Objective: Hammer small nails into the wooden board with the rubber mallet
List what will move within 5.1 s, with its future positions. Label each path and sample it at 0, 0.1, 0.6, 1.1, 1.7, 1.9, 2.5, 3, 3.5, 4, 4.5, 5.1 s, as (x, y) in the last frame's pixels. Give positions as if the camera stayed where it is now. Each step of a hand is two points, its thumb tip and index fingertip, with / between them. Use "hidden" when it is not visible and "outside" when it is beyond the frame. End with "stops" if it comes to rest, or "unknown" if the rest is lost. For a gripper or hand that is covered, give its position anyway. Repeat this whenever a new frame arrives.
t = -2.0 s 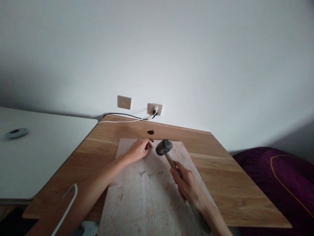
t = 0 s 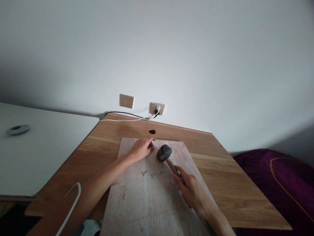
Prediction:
black rubber mallet: hidden (171, 165) (164, 154) (177, 166) (178, 168) (178, 168) (178, 168) (178, 168) (161, 152) (162, 155) (168, 163) (160, 155)
small nail: (162, 172) (162, 172) (162, 172) (162, 172) (155, 155) (153, 150) (148, 146) (149, 147) (148, 146) (148, 146) (148, 146) hidden
left hand: (152, 149)/(156, 142) (152, 148)/(156, 142) (156, 153)/(157, 139) (157, 158)/(160, 152) (164, 169)/(160, 172) (152, 153)/(153, 153) (148, 147)/(148, 148) (148, 148)/(149, 149) (145, 148)/(151, 141) stops

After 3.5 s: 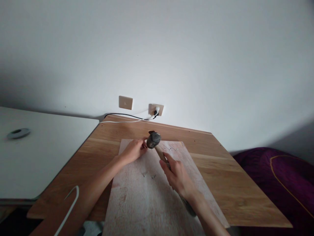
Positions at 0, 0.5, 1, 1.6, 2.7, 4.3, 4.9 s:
black rubber mallet: (160, 153) (162, 155) (167, 163) (160, 156) (160, 155) (168, 166) (169, 166)
small nail: (144, 174) (144, 174) (144, 174) (144, 174) (144, 174) (145, 174) (141, 148)
left hand: (145, 149)/(150, 142) (145, 150)/(151, 141) (146, 149)/(151, 142) (145, 149)/(150, 141) (146, 149)/(150, 140) (144, 167)/(152, 172) (141, 147)/(144, 147)
right hand: (162, 161)/(158, 157) (163, 163)/(160, 159) (169, 171)/(165, 167) (161, 163)/(158, 160) (161, 161)/(157, 157) (171, 174)/(167, 167) (174, 176)/(169, 170)

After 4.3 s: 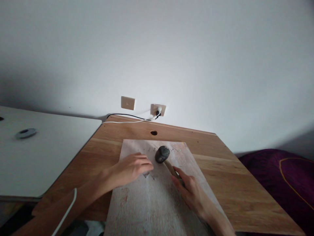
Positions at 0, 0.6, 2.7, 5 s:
small nail: (146, 174) (143, 148) (144, 148) (144, 150)
left hand: (145, 168)/(153, 172) (142, 148)/(145, 147) (143, 150)/(146, 143) (155, 185)/(153, 188)

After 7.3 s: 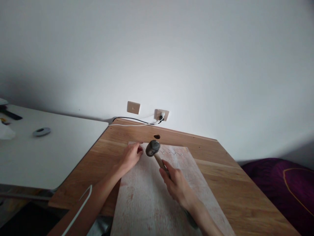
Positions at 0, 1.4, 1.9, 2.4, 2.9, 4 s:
black rubber mallet: (159, 161) (153, 158) (192, 182) stops
pale wooden board: (164, 190) (164, 190) (164, 190) (164, 190) (164, 185) (225, 184)
left hand: (141, 151)/(144, 145) (144, 155)/(145, 141) (146, 152)/(145, 140) (145, 147)/(144, 145) (136, 167)/(132, 159) (187, 168)/(190, 169)
right hand: (161, 169)/(157, 164) (154, 163)/(151, 162) (196, 187)/(189, 175) (186, 192)/(178, 181) (202, 206)/(196, 193) (274, 206)/(269, 201)

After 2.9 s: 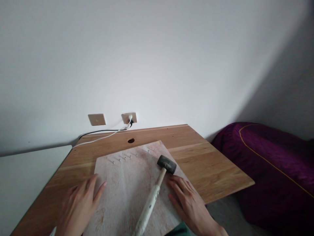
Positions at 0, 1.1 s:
pale wooden board: (138, 190) (195, 164)
left hand: (105, 185)/(100, 177) (159, 164)/(162, 163)
right hand: (172, 195)/(166, 185) (230, 167)/(228, 164)

